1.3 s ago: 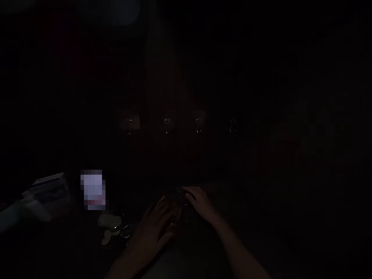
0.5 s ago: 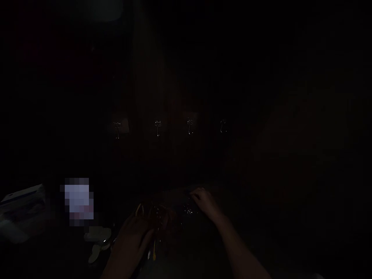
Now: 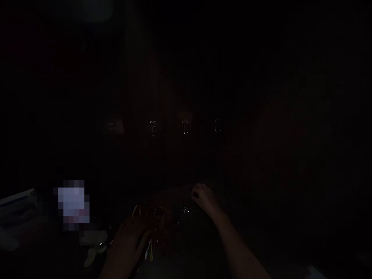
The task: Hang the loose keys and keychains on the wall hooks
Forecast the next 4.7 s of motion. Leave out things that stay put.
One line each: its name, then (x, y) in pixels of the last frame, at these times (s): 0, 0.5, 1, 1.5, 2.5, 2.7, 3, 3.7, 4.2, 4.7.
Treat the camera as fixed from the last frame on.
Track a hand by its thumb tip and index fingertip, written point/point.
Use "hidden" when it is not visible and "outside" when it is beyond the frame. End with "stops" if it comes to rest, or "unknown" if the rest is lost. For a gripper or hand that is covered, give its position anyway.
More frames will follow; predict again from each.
small blue keychain: (193, 193) (191, 186) (216, 157) (219, 137) (216, 140) (216, 140) (216, 140) hidden hidden hidden
right hand: (194, 195)/(191, 197) (191, 184)/(190, 187) (221, 149)/(222, 151) (220, 130)/(224, 131) (210, 153)/(215, 148) (204, 166)/(208, 161) (189, 196)/(189, 184) (182, 215)/(176, 209) (196, 202)/(196, 202) (195, 205)/(193, 202)

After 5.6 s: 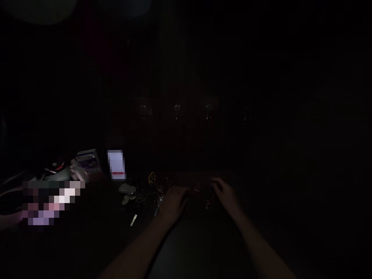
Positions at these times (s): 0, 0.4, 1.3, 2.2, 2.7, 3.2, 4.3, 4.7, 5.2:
keychain with pink-red tag: hidden hidden (188, 190) (204, 182) (218, 174) (249, 144) (238, 142) (235, 145) (240, 145)
left hand: (186, 199)/(192, 192) (183, 189)/(183, 183) (181, 184)/(181, 181) (190, 194)/(193, 190) (190, 198)/(194, 198) (192, 201)/(195, 201) (190, 201)/(194, 199) (192, 200)/(196, 203) (192, 202)/(197, 205)
right hand: (213, 183)/(209, 180) (214, 183)/(209, 181) (190, 194)/(186, 182) (209, 177)/(209, 177) (221, 172)/(215, 169) (254, 131)/(252, 129) (245, 134)/(247, 128) (233, 153)/(233, 147) (216, 184)/(210, 182)

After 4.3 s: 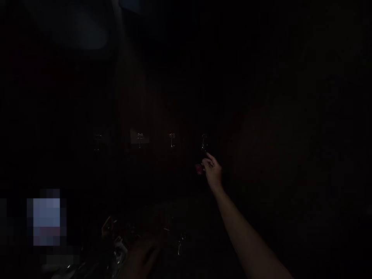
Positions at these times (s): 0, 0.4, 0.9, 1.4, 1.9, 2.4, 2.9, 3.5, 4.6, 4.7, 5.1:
dark blue fob with metal clasp: (180, 243) (180, 243) (180, 243) (178, 243) (168, 250) (156, 259) (155, 259) (159, 241) (169, 236) (172, 234) (173, 233)
red metallic keychain: (167, 225) (167, 225) (167, 225) (167, 225) (167, 225) (179, 223) stops
left hand: (156, 251)/(162, 246) (158, 250)/(164, 252) (158, 254)/(165, 255) outside/(191, 260) (160, 256)/(163, 251) (143, 247)/(154, 227) (145, 247)/(156, 236) (153, 242)/(157, 237) (163, 239)/(170, 231) (165, 242)/(170, 233) (164, 240)/(164, 231)
right hand: (204, 159)/(205, 153) (197, 179)/(197, 171) (184, 218)/(178, 216) (181, 233)/(174, 231) (192, 223)/(185, 221) (196, 219)/(188, 214) (161, 256)/(157, 250) (166, 241)/(162, 239) (172, 226)/(172, 223) (176, 222)/(175, 220) (180, 217)/(178, 216)

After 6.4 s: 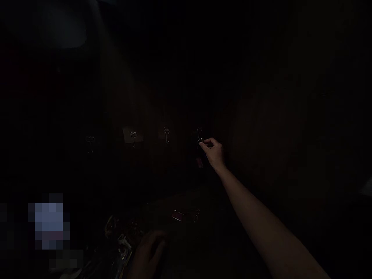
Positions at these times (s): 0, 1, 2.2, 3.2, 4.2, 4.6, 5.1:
red metallic keychain: (180, 215) (180, 215) (180, 215) (176, 228) (191, 205) (204, 177) (206, 155)
left hand: (163, 242)/(167, 234) (165, 244)/(170, 244) (166, 249)/(172, 249) (174, 252)/(176, 231) (171, 244)/(170, 227) (169, 245)/(172, 235) (171, 251)/(176, 246)
right hand: (200, 142)/(202, 145) (201, 171)/(200, 169) (199, 219)/(191, 216) (180, 226)/(184, 225) (191, 200)/(192, 194) (203, 166)/(207, 163) (203, 143)/(208, 142)

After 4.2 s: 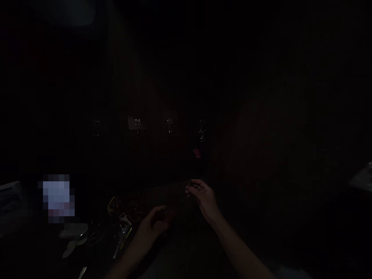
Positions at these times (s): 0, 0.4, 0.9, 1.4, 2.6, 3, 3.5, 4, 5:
red metallic keychain: (189, 191) (203, 166) (207, 146) (202, 149) (200, 146) (200, 146) (200, 146) hidden hidden
keys on red cords: (129, 211) (129, 211) (129, 211) (129, 211) (129, 211) (129, 211) (129, 211) (129, 211) (142, 218)
left hand: (168, 222)/(168, 208) (167, 223)/(170, 216) (168, 229)/(173, 225) (167, 229)/(173, 224) (168, 233)/(175, 231) (165, 240)/(175, 235) (156, 256)/(167, 246) (113, 232)/(121, 214) (106, 224)/(110, 224)
right hand: (189, 186)/(191, 181) (203, 156)/(207, 154) (205, 135)/(210, 134) (200, 136)/(205, 137) (196, 177)/(193, 172) (183, 201)/(178, 199) (181, 210)/(175, 210) (179, 212)/(173, 213) (167, 203)/(164, 201)

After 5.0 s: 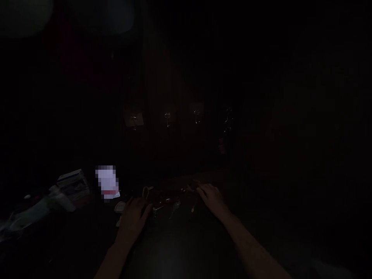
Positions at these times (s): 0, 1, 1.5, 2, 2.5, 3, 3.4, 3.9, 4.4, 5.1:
key with yellow tag: hidden hidden hidden (166, 200) (169, 199) (172, 199) (174, 198) (176, 197) (176, 196) (194, 144)
keys on red cords: (177, 201) (180, 197) (179, 198) (176, 201) hidden hidden hidden hidden hidden (188, 194)
left hand: (150, 204)/(152, 204) (150, 190)/(153, 187) (158, 185)/(161, 183) (165, 189)/(170, 191) (174, 199)/(172, 184) (173, 194)/(174, 195) (166, 189)/(168, 190) (175, 196)/(175, 191) (174, 197)/(174, 191) (170, 198)/(171, 191)
right hand: (198, 189)/(194, 188) (202, 190)/(196, 189) (196, 195)/(188, 194) (179, 190)/(172, 188) (179, 193)/(174, 195) (178, 197)/(174, 199) (180, 190)/(178, 192) (179, 185)/(178, 187) (177, 189)/(177, 191) (199, 136)/(200, 138)

